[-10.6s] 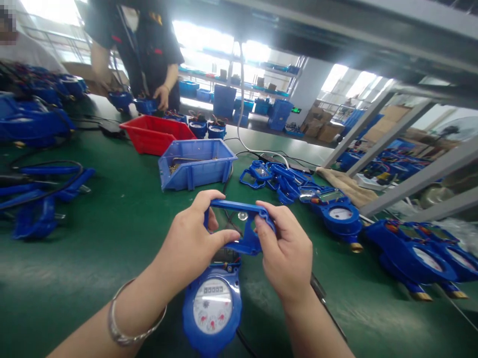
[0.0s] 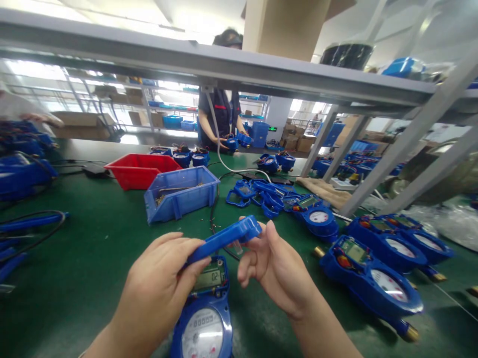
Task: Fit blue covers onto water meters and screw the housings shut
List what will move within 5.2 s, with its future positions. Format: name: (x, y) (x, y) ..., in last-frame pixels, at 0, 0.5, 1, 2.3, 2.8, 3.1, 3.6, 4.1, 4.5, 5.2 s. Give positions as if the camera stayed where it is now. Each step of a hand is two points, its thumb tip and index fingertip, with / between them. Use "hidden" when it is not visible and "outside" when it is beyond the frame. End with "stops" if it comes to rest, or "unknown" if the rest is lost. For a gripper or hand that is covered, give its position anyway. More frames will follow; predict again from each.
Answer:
blue cover with clear window: (222, 241) (223, 245) (220, 248) (210, 275) (225, 259) (233, 249) (246, 236) (228, 240) (219, 243) (214, 245)
left hand: (204, 255)/(206, 247) (202, 238)/(208, 239) (203, 235)/(211, 227) (215, 257)/(201, 226) unknown
right hand: (262, 220)/(239, 224) (245, 233)/(244, 231) (243, 231)/(241, 219) (221, 252)/(184, 280) unknown

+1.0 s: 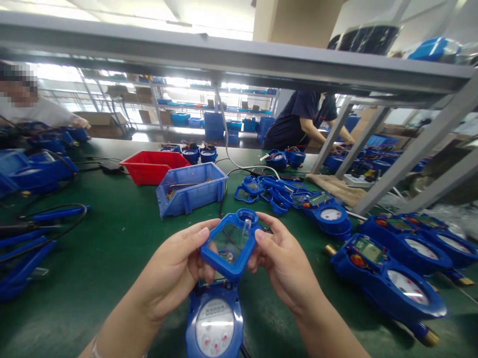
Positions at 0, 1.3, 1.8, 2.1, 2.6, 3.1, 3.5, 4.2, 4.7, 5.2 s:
blue cover with clear window: (232, 243) (222, 268) (237, 253) (245, 244) (258, 231) (239, 235) (230, 237) (225, 240) (223, 240) (230, 233)
left hand: (215, 230)/(222, 222) (227, 251)/(213, 220) unknown
right hand: (254, 226)/(251, 215) (233, 246)/(198, 272) unknown

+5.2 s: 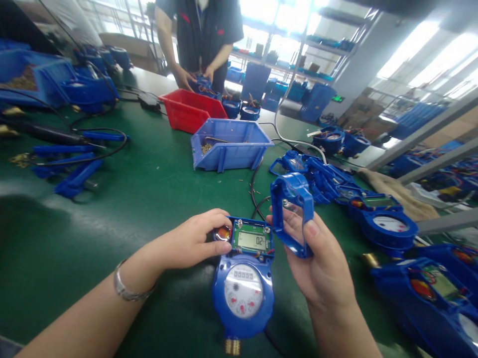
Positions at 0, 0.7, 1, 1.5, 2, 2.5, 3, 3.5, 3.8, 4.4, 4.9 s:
blue cover with clear window: (292, 214) (246, 233) (245, 234) (246, 236) (248, 236) (245, 234) (244, 238) (244, 238) (248, 238) (247, 239) (248, 295)
blue water meter with brass fittings: (244, 276) (244, 276) (244, 276) (244, 276) (244, 276) (244, 276) (244, 276) (244, 276) (245, 279) (246, 280) (257, 253)
left hand: (230, 243)/(234, 233) (231, 242)/(235, 233) (230, 244)/(236, 233) (223, 238)/(234, 227) (226, 240)/(235, 222) (222, 233)/(225, 222) (231, 239)/(228, 213) (240, 243)/(234, 221) (243, 246)/(236, 222) (245, 245)/(243, 227) (234, 288)/(236, 210)
right hand: (304, 218)/(290, 201) (243, 252)/(245, 214) (241, 254)/(242, 217) (244, 256)/(243, 218) (247, 255)/(244, 219) (247, 254)/(244, 218) (252, 255)/(241, 222) (249, 260)/(242, 226) (274, 214)/(262, 209) (265, 217)/(254, 227) (277, 285)/(270, 214)

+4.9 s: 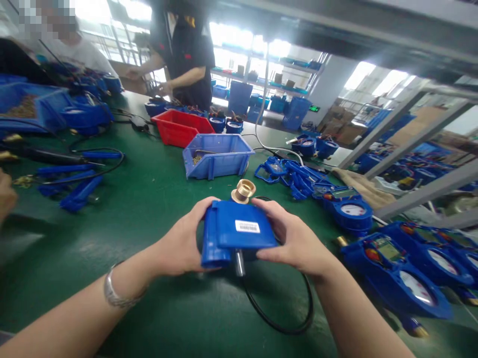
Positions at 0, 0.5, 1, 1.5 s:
blue cover with clear window: (233, 261) (226, 281) (220, 289) (204, 268)
blue water meter with brass fittings: (238, 229) (226, 246) (225, 247) (224, 233)
left hand: (223, 258)/(222, 203) (205, 250)/(207, 220) (218, 244)/(226, 248) (216, 243)/(223, 229)
right hand: (253, 248)/(247, 203) (253, 270)/(242, 238) (246, 279)/(235, 263) (230, 264)/(214, 258)

